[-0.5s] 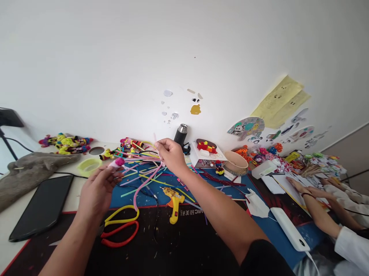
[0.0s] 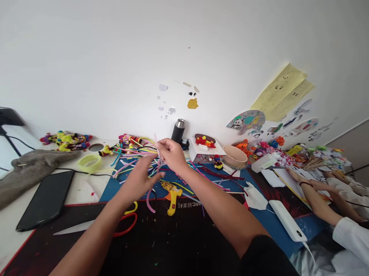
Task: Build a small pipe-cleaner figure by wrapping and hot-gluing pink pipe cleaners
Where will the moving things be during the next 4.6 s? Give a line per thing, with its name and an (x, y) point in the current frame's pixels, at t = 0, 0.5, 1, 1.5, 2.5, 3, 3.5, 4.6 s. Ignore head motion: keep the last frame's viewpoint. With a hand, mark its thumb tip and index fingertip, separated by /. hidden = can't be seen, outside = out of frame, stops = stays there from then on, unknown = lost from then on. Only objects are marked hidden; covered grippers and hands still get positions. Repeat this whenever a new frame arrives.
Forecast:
light pink pipe cleaner: (159, 159) (209, 157) (209, 211) (202, 223) (183, 225) (156, 196) (143, 196) (174, 224)
pink and magenta pipe-cleaner figure: (126, 175) (140, 193) (140, 193) (135, 191) (150, 207) stops
right hand: (154, 143)/(157, 148) (217, 125)/(216, 135) (204, 175)/(204, 185) (194, 185)/(195, 196) (169, 193)/(167, 203) (165, 206)/(164, 217) (165, 221)/(165, 233) (167, 210)/(156, 215)

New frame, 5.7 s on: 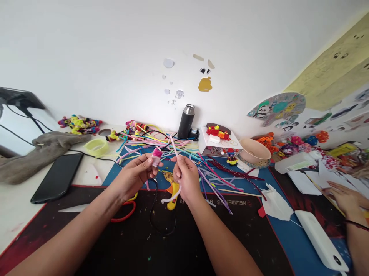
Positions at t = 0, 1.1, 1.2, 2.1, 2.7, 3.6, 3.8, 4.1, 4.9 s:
light pink pipe cleaner: (179, 172) (182, 182) (183, 181) (183, 181) (181, 183) stops
pink and magenta pipe-cleaner figure: (156, 157) (169, 170) (170, 170) (170, 172) (166, 171) (165, 172) (166, 172) (167, 174) (166, 176)
left hand: (158, 158)/(158, 161) (170, 177)/(164, 166) (168, 173)/(166, 166) (161, 163)/(156, 167) (170, 174)/(170, 163) (168, 173)/(170, 166) (169, 173)/(171, 165) (165, 171)/(171, 168) (167, 178)/(169, 168)
right hand: (178, 155)/(172, 162) (171, 166)/(170, 168) (173, 165)/(171, 168) (173, 165)/(173, 170) (173, 165)/(173, 173) (168, 168)/(166, 172) (170, 167)/(167, 172) (172, 166)/(170, 174) (170, 168)/(166, 172)

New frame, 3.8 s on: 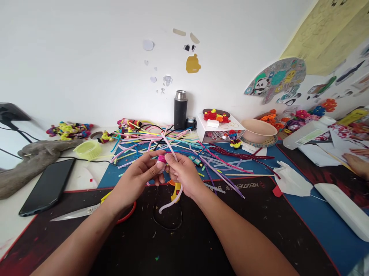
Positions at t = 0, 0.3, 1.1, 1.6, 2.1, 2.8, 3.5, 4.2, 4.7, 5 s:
pink and magenta pipe-cleaner figure: (161, 161) (163, 162) (162, 165) (161, 164) (161, 165) (162, 162) (164, 164) (166, 165) (151, 154) (142, 150)
left hand: (165, 161)/(168, 154) (160, 158)/(167, 156) (164, 167)/(165, 157) (161, 160)/(166, 158) (163, 163)/(165, 158) (166, 166)/(164, 158) (170, 168)/(166, 159) (172, 175)/(170, 154) (158, 161)/(153, 148) (145, 155)/(144, 145)
right hand: (164, 154)/(165, 162) (167, 152)/(168, 163) (164, 154)/(163, 162) (162, 155)/(165, 163) (162, 155)/(164, 164) (164, 153)/(166, 162) (166, 152)/(167, 161) (167, 151)/(166, 162) (171, 147)/(168, 161) (164, 153)/(157, 169)

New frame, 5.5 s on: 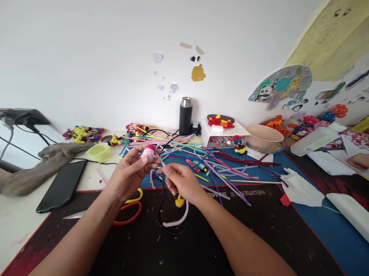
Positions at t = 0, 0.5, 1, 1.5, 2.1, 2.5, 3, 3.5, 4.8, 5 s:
light pink pipe cleaner: (184, 193) (186, 192) (187, 194) (187, 194) (187, 193) (187, 193) (188, 195) (186, 206) (135, 182) (138, 185)
pink and magenta pipe-cleaner figure: (148, 154) (155, 158) (162, 167) (162, 163) (162, 162) (163, 165) (160, 162) (162, 164) (129, 143) (133, 146)
left hand: (150, 157)/(150, 148) (161, 163)/(157, 151) (166, 170)/(173, 162) (167, 173)/(168, 152) (164, 167)/(165, 158) (166, 170)/(168, 161) (165, 167)/(166, 158) (162, 167)/(167, 163) (127, 143)/(133, 140) (131, 146)/(138, 144)
right hand: (162, 165)/(159, 176) (168, 159)/(165, 171) (171, 157)/(170, 166) (169, 160)/(170, 164) (168, 161)/(167, 161) (168, 160)/(169, 163) (171, 157)/(170, 166) (164, 163)/(165, 180) (189, 170)/(191, 183) (187, 184)/(196, 197)

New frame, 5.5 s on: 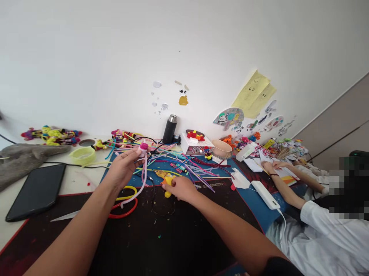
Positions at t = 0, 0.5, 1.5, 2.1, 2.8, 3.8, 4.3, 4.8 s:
light pink pipe cleaner: (143, 182) (145, 184) (154, 188) stops
pink and magenta pipe-cleaner figure: (142, 150) (145, 152) (156, 161) stops
yellow hot glue gun: (168, 181) (177, 176) (189, 147) (191, 145) (190, 146) (186, 149) stops
left hand: (144, 149)/(144, 150) (144, 151)/(146, 152) (158, 162)/(156, 161) (162, 165)/(159, 163) stops
right hand: (162, 186)/(174, 192) (174, 177)/(175, 186) (181, 152)/(174, 156) (182, 151)/(173, 157) (180, 152)/(170, 160) (173, 154)/(171, 167) stops

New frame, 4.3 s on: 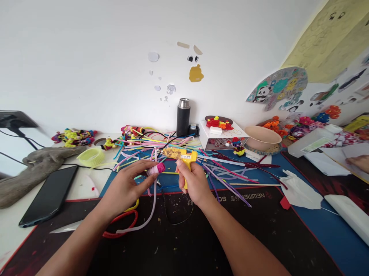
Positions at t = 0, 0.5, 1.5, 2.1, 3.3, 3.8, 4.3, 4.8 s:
right hand: (177, 157)/(178, 172) (176, 158)/(177, 173) (174, 158)/(176, 174) (173, 160)/(175, 175) (173, 160)/(175, 173) (172, 161)/(174, 174) (171, 163)/(172, 176) (169, 164)/(172, 178)

